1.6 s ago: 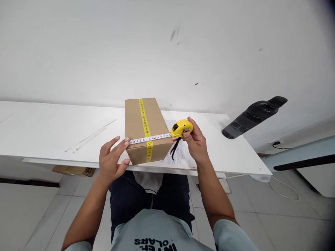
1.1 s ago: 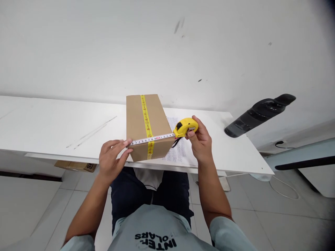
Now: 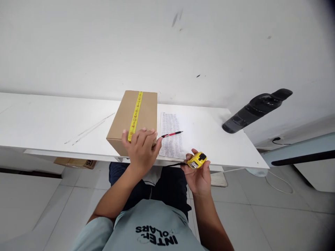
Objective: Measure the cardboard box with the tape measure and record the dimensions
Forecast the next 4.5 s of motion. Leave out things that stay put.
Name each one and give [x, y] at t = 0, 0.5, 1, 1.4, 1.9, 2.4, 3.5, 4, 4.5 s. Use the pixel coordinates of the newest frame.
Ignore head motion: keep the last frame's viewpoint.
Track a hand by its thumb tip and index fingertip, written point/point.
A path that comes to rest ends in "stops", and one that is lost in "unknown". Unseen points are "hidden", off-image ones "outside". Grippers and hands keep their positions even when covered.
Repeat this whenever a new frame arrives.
cardboard box with yellow tape: [134, 121] [120, 136] [123, 132] [123, 132] [123, 132] [123, 132] [125, 131] [130, 144] [138, 124]
yellow tape measure: [197, 161] [187, 155] [153, 176] [184, 136] [179, 129] [177, 128] [160, 167] [123, 205] [143, 181]
left hand: [160, 138]/[159, 135] [83, 158]/[82, 150] [145, 198]/[146, 194] [44, 171]/[41, 163] unknown
right hand: [208, 159]/[193, 151] [192, 154]/[184, 146] [156, 187]/[149, 157] [193, 142]/[197, 125] [177, 133]/[185, 120] [178, 132]/[185, 118] [161, 165]/[161, 150] [120, 222]/[114, 187] [146, 193]/[142, 163]

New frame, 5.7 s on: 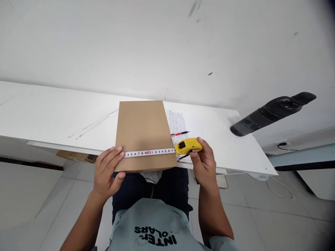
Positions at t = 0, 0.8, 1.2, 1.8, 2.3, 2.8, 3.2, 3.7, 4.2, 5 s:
yellow tape measure: [189, 146] [180, 169] [177, 183] [178, 175] [175, 167] [177, 168] stops
red and black pen: [180, 133] [180, 133] [180, 133] [180, 133] [180, 139] [211, 154] [210, 151] stops
left hand: [123, 174]/[124, 154] [139, 181]/[139, 187] [177, 197]/[175, 185] [183, 187]/[181, 166] [181, 176]/[178, 160] [183, 178]/[180, 159] stops
right hand: [190, 154]/[194, 140] [185, 172]/[183, 154] [183, 181]/[173, 175] [191, 134]/[188, 127] [192, 138]/[187, 134] [197, 142]/[191, 145] [191, 144]/[196, 154] [190, 145]/[197, 154] [191, 144]/[199, 154] [193, 145]/[200, 154]

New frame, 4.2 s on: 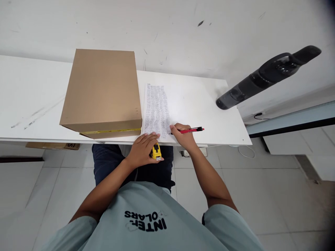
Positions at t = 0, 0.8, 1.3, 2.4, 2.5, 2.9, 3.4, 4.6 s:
yellow tape measure: [156, 151] [157, 152] [157, 152] [136, 179] [128, 181] [126, 169] [144, 138] [163, 129]
red and black pen: [189, 130] [189, 131] [189, 133] [163, 128] [158, 126] [152, 124] stops
left hand: [163, 160]/[160, 141] [163, 161]/[160, 142] [163, 161]/[160, 141] [151, 204]/[147, 160] [142, 208]/[141, 164] [131, 186]/[117, 156] [24, 158]/[4, 156] [81, 162]/[75, 171]
right hand: [169, 125]/[178, 135] [172, 125]/[179, 135] [172, 126]/[180, 135] [167, 124]/[167, 118] [164, 127]/[165, 120] [131, 180]/[125, 159] [145, 147]/[151, 124] [164, 132]/[167, 112]

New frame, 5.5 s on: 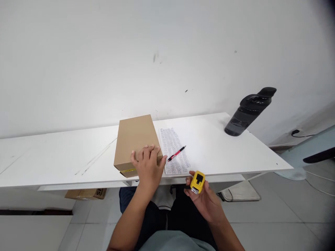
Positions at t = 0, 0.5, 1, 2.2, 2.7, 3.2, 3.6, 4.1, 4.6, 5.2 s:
cardboard box with yellow tape: [138, 144] [125, 159] [134, 150] [134, 150] [134, 150] [134, 150] [134, 150] [134, 150] [134, 150] [137, 144]
yellow tape measure: [198, 182] [197, 181] [174, 184] [179, 151] [174, 151] [173, 152] [171, 147] [173, 154] [177, 188] [147, 201]
left hand: [164, 155]/[159, 149] [102, 189]/[95, 179] [132, 193]/[118, 180] [91, 171]/[93, 166] [96, 157]/[99, 151] [105, 164]/[99, 153] [106, 172]/[96, 160] [96, 188]/[94, 187] [155, 223]/[143, 197] [114, 128]/[110, 127]
right hand: [204, 180]/[192, 172] [202, 178]/[194, 173] [175, 190]/[174, 178] [175, 156]/[181, 140] [170, 156]/[177, 141] [170, 156]/[177, 141] [170, 145]/[170, 140] [178, 151]/[178, 141] [173, 194]/[173, 165] [146, 221]/[138, 197]

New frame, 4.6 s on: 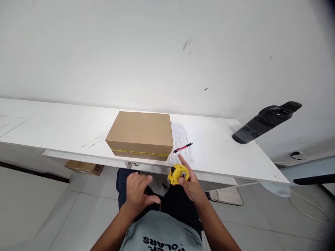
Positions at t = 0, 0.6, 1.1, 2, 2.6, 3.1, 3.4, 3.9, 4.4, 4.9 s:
cardboard box with yellow tape: [141, 135] [149, 128] [153, 132] stops
yellow tape measure: [178, 174] [152, 179] [156, 174] [198, 135] [188, 136] [187, 179] [182, 186] [180, 176] hidden hidden
red and black pen: [183, 148] [183, 148] [183, 148] [183, 148] [183, 148] [183, 148] [183, 148] [183, 143] [215, 153] [208, 150]
left hand: [156, 197]/[148, 175] [132, 106]/[125, 106] [147, 111]/[142, 102] [105, 149]/[108, 141] [139, 156]/[140, 145] [161, 191]/[163, 194] [189, 209]/[184, 172] [188, 183]/[181, 167] [174, 183]/[173, 180] [166, 192]/[164, 187]
right hand: [177, 177]/[177, 154] [150, 194]/[144, 174] [150, 185]/[153, 166] [199, 140]/[205, 128] [186, 141]/[192, 127] [192, 184]/[187, 169] [191, 186]/[178, 183] [194, 144]/[190, 142] [202, 144]/[199, 144] [209, 146]/[210, 141]

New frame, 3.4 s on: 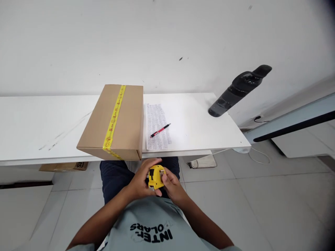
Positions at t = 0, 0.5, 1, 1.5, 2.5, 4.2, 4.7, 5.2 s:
yellow tape measure: [156, 177] [159, 162] hidden hidden hidden hidden hidden [150, 181]
red and black pen: [160, 130] [159, 129] [189, 136] [184, 132] [176, 128] stops
left hand: [162, 200]/[157, 163] [166, 168]/[159, 154] [155, 169]/[154, 166] [150, 176]/[148, 172] [166, 172]/[164, 169] unknown
right hand: [164, 177]/[153, 174] [170, 128]/[167, 126] [177, 128]/[175, 127] [185, 128]/[185, 122] [213, 214]/[226, 219] [217, 211]/[226, 215] [197, 177]/[200, 172] [165, 177]/[157, 170]

